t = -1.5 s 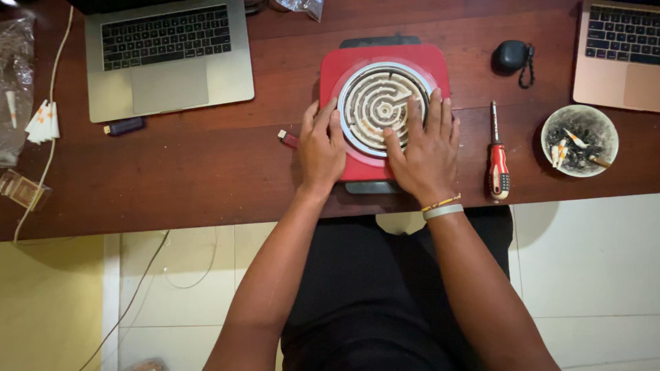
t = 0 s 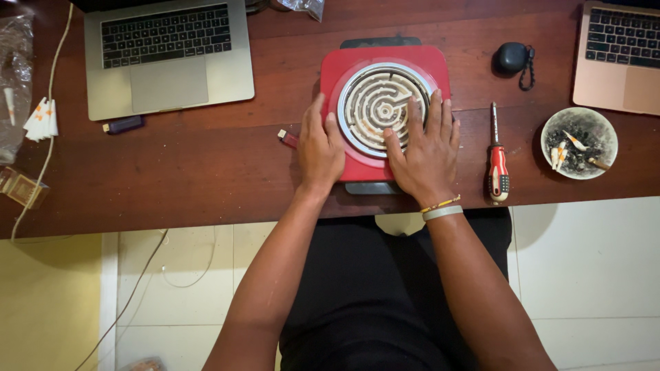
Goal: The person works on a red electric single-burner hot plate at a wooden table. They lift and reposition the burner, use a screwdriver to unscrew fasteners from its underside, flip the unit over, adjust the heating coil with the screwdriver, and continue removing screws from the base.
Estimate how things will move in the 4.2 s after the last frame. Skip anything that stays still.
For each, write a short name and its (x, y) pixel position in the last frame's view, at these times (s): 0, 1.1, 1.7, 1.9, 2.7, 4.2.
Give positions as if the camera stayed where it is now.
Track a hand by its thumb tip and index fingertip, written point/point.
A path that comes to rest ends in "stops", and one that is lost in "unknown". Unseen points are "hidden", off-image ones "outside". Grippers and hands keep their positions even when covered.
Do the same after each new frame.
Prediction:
red electric hot plate: (385, 111) (388, 107) (374, 103) (377, 97) (390, 85) (401, 57)
screwdriver with stars-and-stripes handle: (498, 157) (498, 157) (498, 157) (498, 157) (498, 157) (494, 133)
black plastic hot plate leg bracket: (375, 188) (389, 179) (376, 174) (380, 168) (394, 144) (402, 53)
left hand: (330, 115)/(322, 94) (336, 110)/(330, 109) (319, 115)/(324, 112) (320, 116)/(330, 121) (365, 160)/(361, 116) (373, 103)/(350, 37)
right hand: (388, 133)/(413, 98) (418, 119)/(439, 90) (423, 133)/(432, 116) (420, 121)/(442, 97) (457, 86)/(448, 83) (505, 121)/(488, 111)

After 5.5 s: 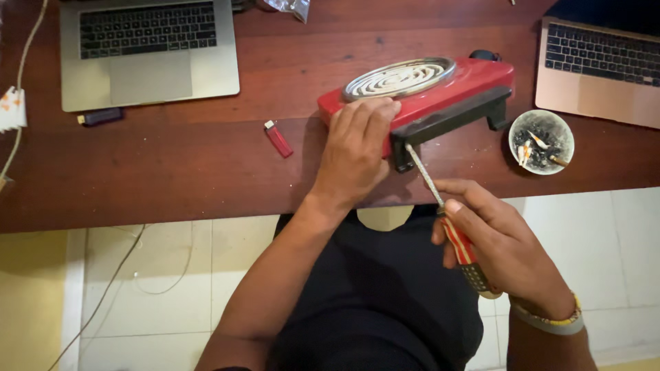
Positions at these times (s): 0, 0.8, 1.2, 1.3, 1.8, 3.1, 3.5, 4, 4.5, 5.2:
red electric hot plate: (415, 95) (419, 112) (416, 110) (415, 109) (417, 105) (422, 96) (420, 93) (431, 89) (419, 86) (412, 85)
screwdriver with stars-and-stripes handle: (452, 227) (472, 252) (466, 256) (467, 243) (464, 208) (513, 196) (510, 184) (531, 178) (510, 171) (493, 178)
black plastic hot plate leg bracket: (452, 116) (464, 150) (462, 148) (461, 143) (466, 138) (481, 121) (475, 111) (492, 106) (474, 103) (462, 102)
left hand: (379, 141)/(396, 105) (400, 163)/(410, 137) (401, 164)/(411, 140) (399, 159)/(409, 133) (409, 155)/(417, 133) (426, 140)/(427, 131) (419, 130)/(421, 121) (437, 129)/(439, 116) (420, 125)/(420, 111) (399, 127)/(408, 111)
right hand: (454, 206)/(432, 191) (483, 230)/(434, 224) (458, 221)/(439, 237) (449, 211)/(444, 240) (478, 231)/(471, 193) (505, 191)/(527, 207) (522, 203)/(549, 226) (528, 188)/(544, 186) (517, 169)/(558, 208) (490, 181)/(520, 191)

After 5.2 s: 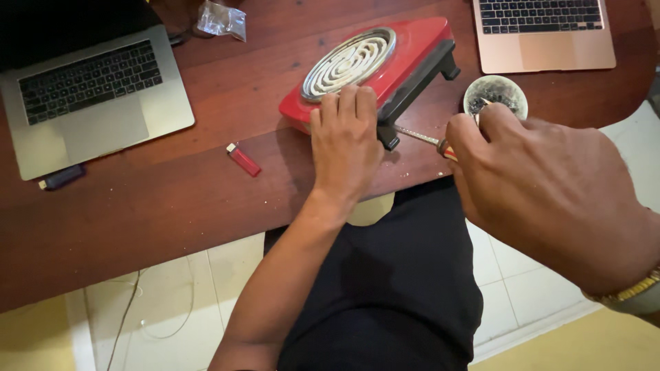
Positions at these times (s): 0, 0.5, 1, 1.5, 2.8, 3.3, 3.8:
screwdriver with stars-and-stripes handle: (454, 151) (456, 151) (457, 145) (457, 139) stops
left hand: (363, 120)/(368, 103) (364, 121)/(370, 102) (360, 116)/(366, 97) (358, 115)/(362, 89) stops
right hand: (455, 154)/(485, 156) (455, 155)/(496, 157) (461, 150)/(509, 162) (462, 149)/(508, 161) (451, 145)/(497, 136) (454, 152)/(503, 134) (461, 152)/(514, 148)

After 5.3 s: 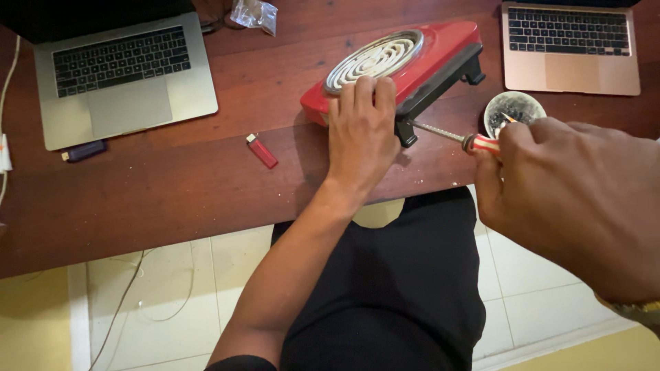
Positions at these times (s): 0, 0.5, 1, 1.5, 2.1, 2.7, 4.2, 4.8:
red electric hot plate: (392, 72) (392, 70) (391, 65) (386, 54) (373, 47) (381, 75) (369, 89) (367, 84)
screwdriver with stars-and-stripes handle: (484, 146) (492, 156) (487, 162) (456, 162) (444, 158) (503, 149) (514, 138) (497, 130)
black plastic hot plate leg bracket: (440, 81) (442, 75) (436, 68) (417, 52) (396, 46) (408, 88) (399, 114) (401, 108)
left hand: (380, 113)/(387, 92) (381, 111)/(388, 85) (378, 102)/(381, 78) (374, 86)/(361, 61) (355, 75)/(342, 51) (353, 115)/(355, 91) (336, 144)/(353, 111) (338, 135)/(355, 108)
right hand: (483, 152)/(523, 158) (494, 174)/(510, 149) (470, 173)/(489, 159) (450, 171)/(449, 168) (443, 141)/(435, 149) (492, 138)/(476, 117) (489, 119)/(475, 130) (493, 140)/(490, 128)

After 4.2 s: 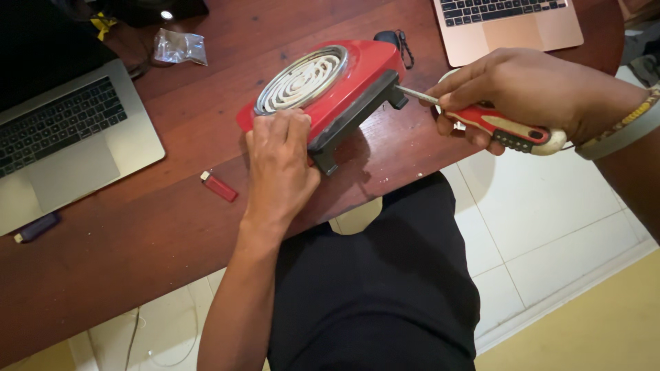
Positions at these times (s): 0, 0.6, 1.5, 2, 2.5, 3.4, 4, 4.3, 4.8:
screwdriver with stars-and-stripes handle: (472, 114) (454, 109) (456, 118) (453, 121) (459, 106) (451, 103) (447, 99) (449, 95) (447, 104)
black plastic hot plate leg bracket: (356, 113) (357, 107) (353, 121) (360, 132) (369, 129) (385, 120) stops
left hand: (301, 156)/(308, 121) (301, 147)/(310, 117) (299, 157)/(307, 129) (317, 160)/(306, 126) (322, 159)/(311, 124) (310, 146)/(299, 113) (312, 145)/(299, 114) (313, 145)/(302, 114) (309, 150)/(298, 118)
right hand: (443, 101)/(433, 113) (452, 121)/(448, 107) (447, 120)/(444, 113) (457, 129)/(489, 148) (467, 103)/(490, 109) (458, 101)/(489, 111) (453, 99)/(482, 102) (467, 95)/(498, 114) (457, 105)/(490, 126)

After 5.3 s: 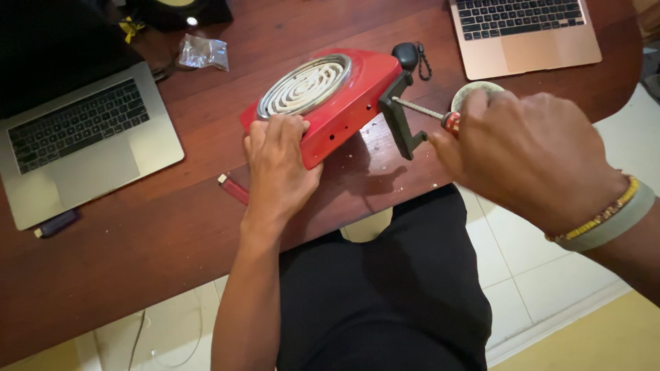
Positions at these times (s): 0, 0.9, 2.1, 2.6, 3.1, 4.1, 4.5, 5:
screwdriver with stars-and-stripes handle: (456, 123) (452, 129) (455, 123) (450, 130) (449, 128) (445, 127) (445, 128) (430, 148)
black plastic hot plate leg bracket: (396, 127) (393, 128) (392, 124) (389, 123) (390, 120) (385, 123) (385, 124) (375, 115)
right hand: (447, 132)/(489, 132) (461, 130)/(479, 132) (457, 122)/(485, 138) (446, 136)/(478, 132) (456, 132)/(466, 126) (436, 137)/(468, 141) (458, 135)/(462, 132) (417, 151)/(429, 141)

